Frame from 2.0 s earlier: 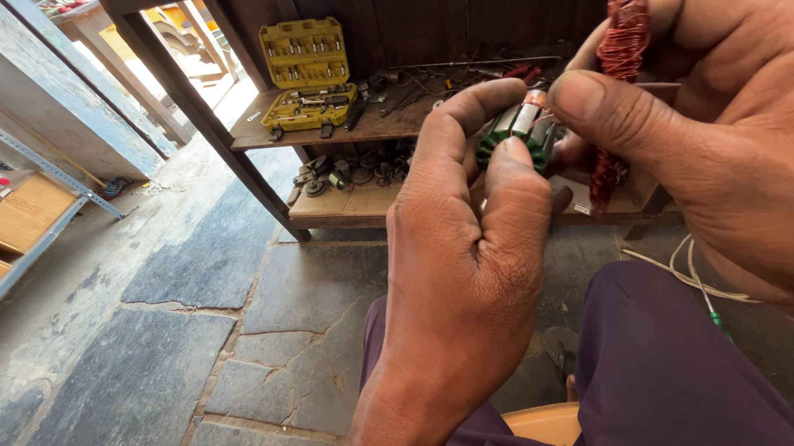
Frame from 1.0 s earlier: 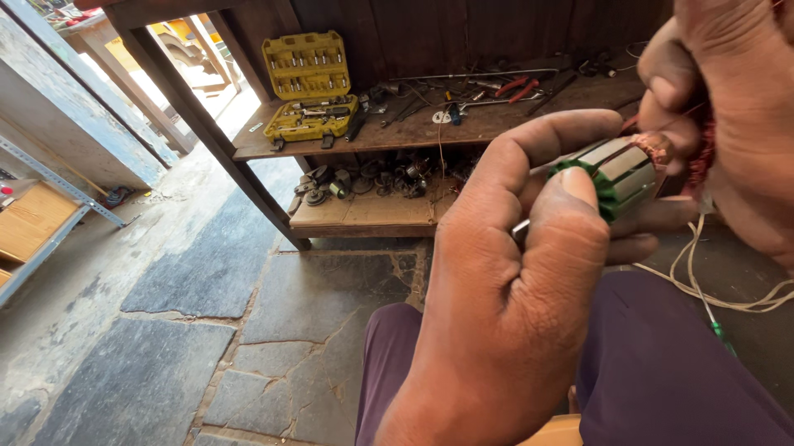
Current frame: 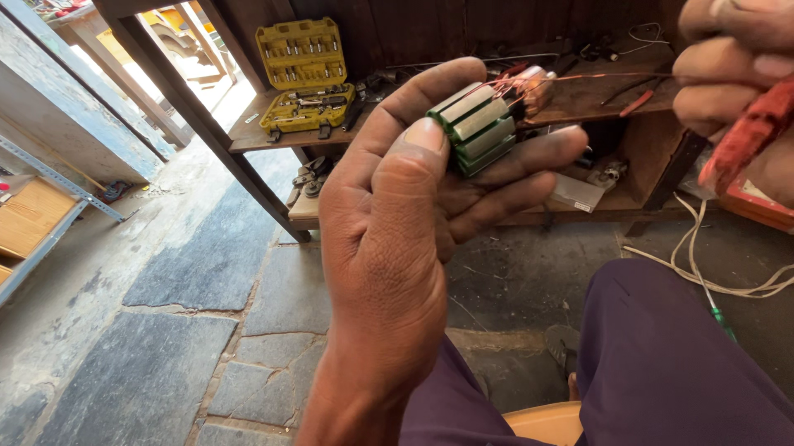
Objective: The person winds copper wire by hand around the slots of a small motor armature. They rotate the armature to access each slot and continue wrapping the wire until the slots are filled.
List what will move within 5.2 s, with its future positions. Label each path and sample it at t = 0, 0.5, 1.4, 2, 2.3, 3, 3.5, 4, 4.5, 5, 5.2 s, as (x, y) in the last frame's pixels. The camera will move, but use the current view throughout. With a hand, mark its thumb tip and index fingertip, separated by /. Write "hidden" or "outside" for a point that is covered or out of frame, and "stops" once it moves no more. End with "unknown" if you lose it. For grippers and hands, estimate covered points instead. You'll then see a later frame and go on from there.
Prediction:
small green and silver motor armature: (478, 125) (464, 129) (464, 136) (487, 134) (489, 138) (465, 160) (458, 168) (454, 159) (479, 156) (518, 149) (519, 160)
bundle of copper wire: (752, 134) (698, 169) (714, 132) (704, 122) (707, 126) (678, 140) (585, 191) (569, 192) (595, 135) (646, 150) (653, 165)
left hand: (416, 121)/(476, 61) (399, 134)/(463, 75) (428, 146)/(453, 92) (467, 151)/(485, 88) (486, 153)/(477, 86) (429, 139)/(466, 94) (398, 147)/(462, 110) (364, 128)/(443, 86) (383, 110)/(498, 69) (554, 171)/(526, 74) (555, 182)/(521, 94)
right hand: (716, 59)/(712, 43) (665, 73)/(594, 68) (575, 138)/(550, 107) (584, 130)/(557, 102) (587, 136)/(554, 101) (547, 153)/(531, 137) (512, 207)/(508, 190) (511, 221)/(490, 200) (515, 155)/(511, 130) (564, 123)/(563, 122) (568, 137)/(573, 139)

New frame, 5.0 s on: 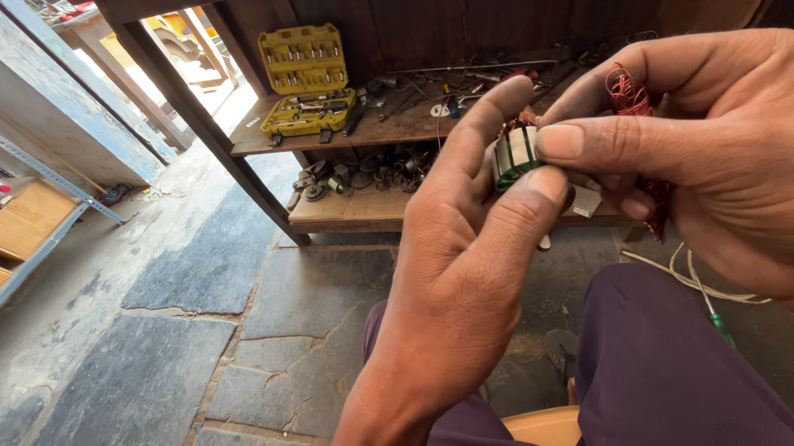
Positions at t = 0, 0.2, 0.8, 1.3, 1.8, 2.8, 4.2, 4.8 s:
small green and silver motor armature: (519, 154) (519, 165) (529, 169) (538, 161) (544, 153) (496, 138) (475, 133) (484, 148)
bundle of copper wire: (643, 155) (649, 170) (639, 118) (638, 90) (661, 75) (603, 155) (578, 189) (558, 183)
left hand: (554, 175)/(527, 81) (555, 185)/(522, 101) (544, 189)/(536, 112) (551, 197)/(533, 91) (551, 188)/(539, 89) (501, 165)/(475, 79) (475, 173)/(455, 58) (493, 184)/(452, 92)
right hand: (563, 129)/(562, 128) (567, 142)/(571, 145) (572, 140)/(565, 135) (583, 111)/(577, 95) (600, 83)/(610, 58) (563, 131)/(530, 114) (543, 186)/(525, 163) (548, 196)/(520, 175)

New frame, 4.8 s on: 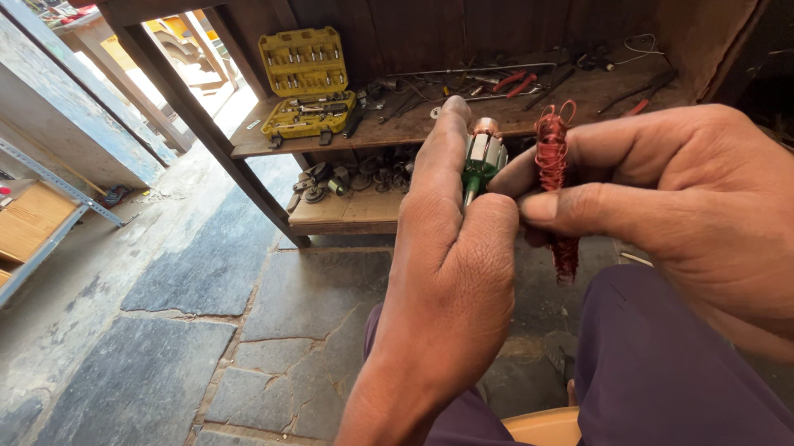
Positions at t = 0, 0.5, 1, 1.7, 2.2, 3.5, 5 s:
small green and silver motor armature: (484, 154) (489, 164) (507, 176) (516, 168) (522, 161) (470, 126) (492, 152)
bundle of copper wire: (557, 188) (574, 133) (567, 110) (612, 103) (638, 85) (594, 110) (608, 158)
left hand: (493, 189)/(452, 98) (512, 175)/(487, 120) (511, 176)/(527, 141) (523, 187)/(528, 124) (511, 172)/(522, 104) (441, 162)/(461, 88) (446, 145)/(477, 96)
right hand: (547, 201)/(519, 180) (542, 153)/(534, 129) (526, 143)/(534, 115) (557, 118)/(567, 98) (596, 88)/(604, 87) (551, 115)/(532, 100) (540, 148)/(540, 141)

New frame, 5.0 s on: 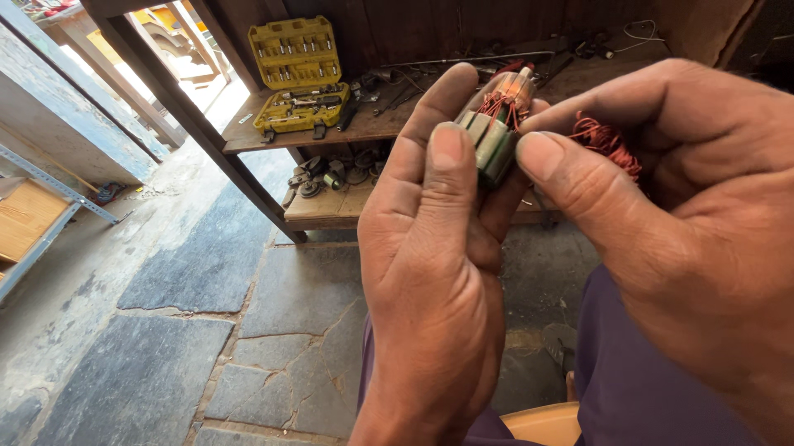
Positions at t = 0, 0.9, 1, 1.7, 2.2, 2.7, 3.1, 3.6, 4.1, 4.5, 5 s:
small green and silver motor armature: (488, 141) (501, 135) (510, 125) (493, 119) (482, 124) (485, 128) (508, 152) (495, 159) (498, 169) (516, 165) (519, 163)
bundle of copper wire: (610, 146) (608, 185) (615, 176) (591, 195) (575, 208) (578, 159) (629, 122) (602, 134) (586, 149) (609, 98) (618, 82)
left hand: (438, 135)/(472, 82) (421, 148)/(489, 83) (442, 143)/(489, 79) (470, 131)/(453, 62) (441, 131)/(417, 66) (454, 130)/(470, 95) (477, 121)/(490, 109) (520, 180)/(484, 128) (524, 184)/(490, 136) (531, 183)/(513, 125) (503, 179)/(519, 115)
right hand: (538, 136)/(539, 129) (514, 150)/(548, 127) (531, 136)/(565, 116) (529, 165)/(535, 153) (512, 184)/(501, 160) (507, 162)/(510, 144) (533, 124)/(539, 111) (532, 158)/(526, 142) (539, 166)/(526, 141) (560, 119)/(565, 88) (560, 95)/(572, 72)

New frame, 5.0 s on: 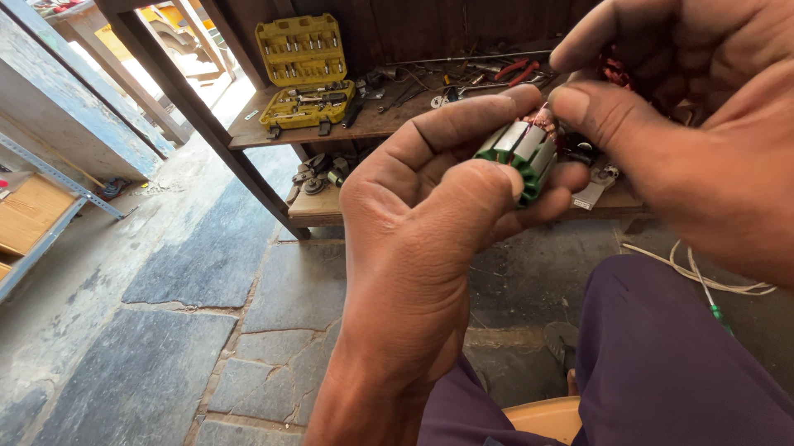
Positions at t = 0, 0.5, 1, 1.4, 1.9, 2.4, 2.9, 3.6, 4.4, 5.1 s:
small green and silver motor armature: (517, 155) (512, 143) (510, 147) (513, 142) (497, 133) (515, 127) (508, 123) (486, 113) (517, 134) (501, 114)
bundle of copper wire: (617, 74) (668, 169) (660, 44) (691, 171) (685, 190) (664, 144) (643, 72) (584, 208) (604, 195) (602, 177)
left hand: (501, 171)/(517, 108) (487, 164)/(493, 93) (497, 174)/(497, 98) (491, 170)/(497, 102) (484, 167)/(471, 70) (505, 165)/(502, 54) (495, 159)/(489, 71) (467, 148)/(460, 50) (541, 167)/(463, 30) (537, 146)/(457, 47)
right hand: (559, 88)/(571, 65) (580, 76)/(585, 53) (594, 80)/(601, 58) (592, 84)/(591, 72) (577, 117)/(563, 96) (591, 63)/(580, 78) (577, 89)/(569, 77) (577, 86)/(537, 95) (589, 100)/(557, 95) (560, 133)/(571, 115)

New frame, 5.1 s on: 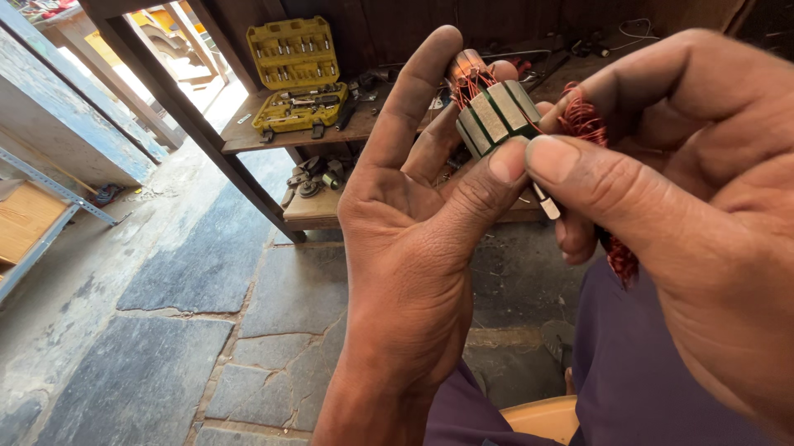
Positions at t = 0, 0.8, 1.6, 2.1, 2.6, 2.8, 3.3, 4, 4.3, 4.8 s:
small green and silver motor armature: (496, 118) (511, 118) (485, 134) (484, 144) (479, 161) (480, 161) (460, 164) (463, 189) (484, 150) (486, 125)
bundle of copper wire: (598, 180) (645, 194) (593, 159) (615, 147) (604, 140) (592, 128) (580, 168) (564, 199) (562, 154) (589, 156)
left hand: (532, 149)/(452, 51) (547, 149)/(459, 37) (487, 171)/(482, 79) (502, 194)/(475, 83) (520, 196)/(492, 71) (515, 200)/(488, 74) (487, 187)/(467, 86) (489, 214)/(474, 109) (499, 201)/(477, 78) (469, 147)/(464, 62)
right hand: (556, 136)/(566, 117) (606, 142)/(604, 106) (537, 174)/(527, 149) (537, 153)/(540, 132) (530, 157)/(553, 97) (524, 154)/(546, 88) (514, 181)/(528, 139) (499, 211)/(488, 162) (503, 178)/(515, 110) (515, 153)/(551, 96)

